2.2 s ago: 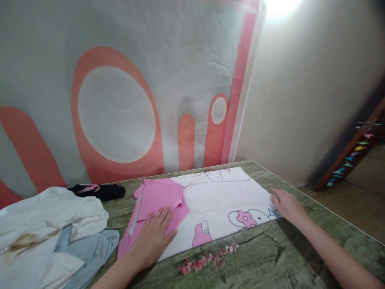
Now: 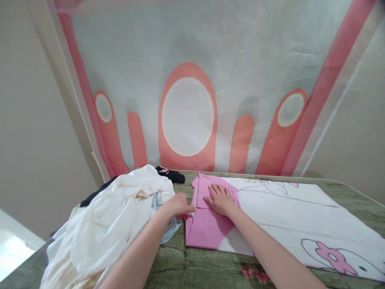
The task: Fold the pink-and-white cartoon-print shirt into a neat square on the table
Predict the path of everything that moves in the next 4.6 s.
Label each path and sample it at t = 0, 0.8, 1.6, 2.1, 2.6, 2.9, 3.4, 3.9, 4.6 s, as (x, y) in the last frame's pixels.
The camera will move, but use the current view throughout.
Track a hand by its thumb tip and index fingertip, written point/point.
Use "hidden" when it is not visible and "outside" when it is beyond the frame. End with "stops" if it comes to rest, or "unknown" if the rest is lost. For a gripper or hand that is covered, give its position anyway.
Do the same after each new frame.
pink-and-white cartoon-print shirt: (269, 217) (272, 215) (271, 216) (270, 216) (272, 214) (269, 217) (265, 214) (268, 212) (259, 216)
left hand: (196, 211)/(189, 213) (204, 223)/(201, 216) (218, 222)/(226, 202) (204, 231)/(195, 227) (213, 204)/(207, 190) (211, 211)/(205, 196) (212, 210)/(206, 195) (231, 195)/(226, 184) unknown
right hand: (205, 197)/(209, 186) (192, 196)/(198, 192) (210, 187)/(208, 188) (203, 187)/(201, 183) (204, 200)/(205, 187) (240, 191)/(243, 184) (336, 204)/(342, 202) unknown

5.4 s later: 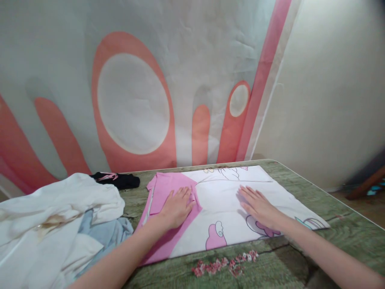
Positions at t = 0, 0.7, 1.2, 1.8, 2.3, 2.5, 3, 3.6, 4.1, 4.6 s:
left hand: (194, 202)/(192, 190) (197, 227)/(195, 206) unknown
right hand: (242, 204)/(238, 190) (256, 223)/(253, 203) (303, 206)/(308, 198) (295, 208)/(298, 197) (243, 187)/(244, 178) (248, 185)/(250, 178) (212, 180)/(215, 172) (247, 168)/(251, 164) (260, 176)/(264, 171) (267, 192)/(267, 182)

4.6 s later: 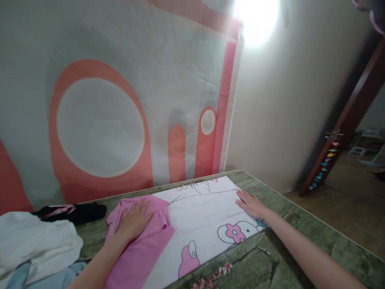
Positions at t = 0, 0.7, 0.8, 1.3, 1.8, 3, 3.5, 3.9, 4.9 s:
pink-and-white cartoon-print shirt: (192, 222) (192, 220) (193, 221) (189, 226) (185, 229) (189, 226) (188, 227) (187, 232) (191, 227)
left hand: (153, 212)/(149, 200) (158, 256)/(159, 231) unknown
right hand: (237, 201)/(237, 192) (232, 217)/(230, 203) (240, 211)/(240, 200) (190, 235)/(188, 214) (189, 227)/(187, 215) (168, 208)/(166, 210) (183, 218)/(178, 211) outside/(173, 250) (219, 202)/(219, 192)

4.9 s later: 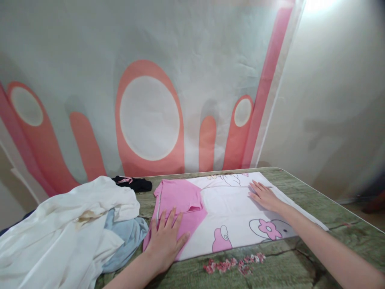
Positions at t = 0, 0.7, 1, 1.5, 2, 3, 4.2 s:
pink-and-white cartoon-print shirt: (221, 211) (231, 208) (229, 213) (218, 210) (207, 209) (210, 207) (208, 203)
left hand: (188, 233)/(182, 214) (185, 198)/(183, 182) (200, 201)/(193, 189) (197, 209)/(195, 191) (191, 224)/(186, 204) (198, 229)/(194, 209) outside/(215, 261)
right hand: (250, 194)/(250, 185) (273, 226)/(282, 226) (266, 245)/(283, 252) (250, 228)/(241, 211) (227, 224)/(227, 207) (230, 217)/(229, 200) outside/(222, 261)

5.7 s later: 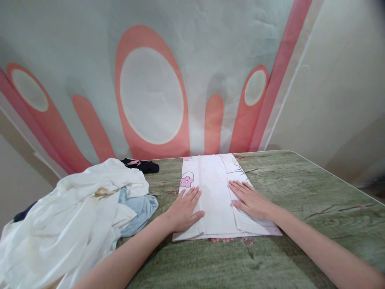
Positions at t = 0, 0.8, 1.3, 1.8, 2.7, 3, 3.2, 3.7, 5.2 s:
pink-and-white cartoon-print shirt: (213, 177) (214, 180) (213, 181) (213, 180) (214, 181) (213, 185) (212, 188) (214, 191) (210, 199)
left hand: (205, 212)/(204, 192) (208, 229)/(204, 204) (186, 215)/(192, 201) (191, 219)/(194, 198) (201, 221)/(201, 198) (202, 234)/(202, 205) (201, 243)/(202, 211) (201, 235)/(200, 206) (205, 194)/(200, 179)
right hand: (234, 201)/(228, 184) (238, 214)/(230, 194) (255, 199)/(244, 191) (243, 200)/(232, 190) (233, 203)/(226, 186) (235, 212)/(227, 192) (237, 219)/(229, 198) (238, 219)/(231, 198) (226, 203)/(220, 187)

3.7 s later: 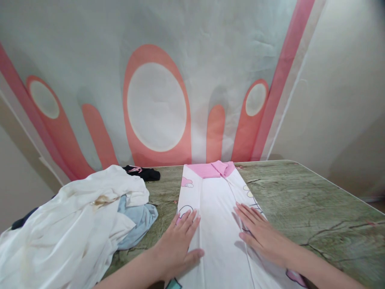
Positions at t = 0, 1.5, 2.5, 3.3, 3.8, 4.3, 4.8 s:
pink-and-white cartoon-print shirt: (217, 202) (212, 211) (218, 212) (218, 210) (214, 210) stops
left hand: (202, 251)/(202, 219) (207, 205)/(202, 189) (224, 178)/(221, 180) (217, 164)/(214, 165) (207, 173)/(205, 168) (207, 164)/(203, 165) (206, 166)/(202, 163)
right hand: (242, 235)/(234, 210) (229, 216)/(222, 198) (232, 179)/(228, 175) stops

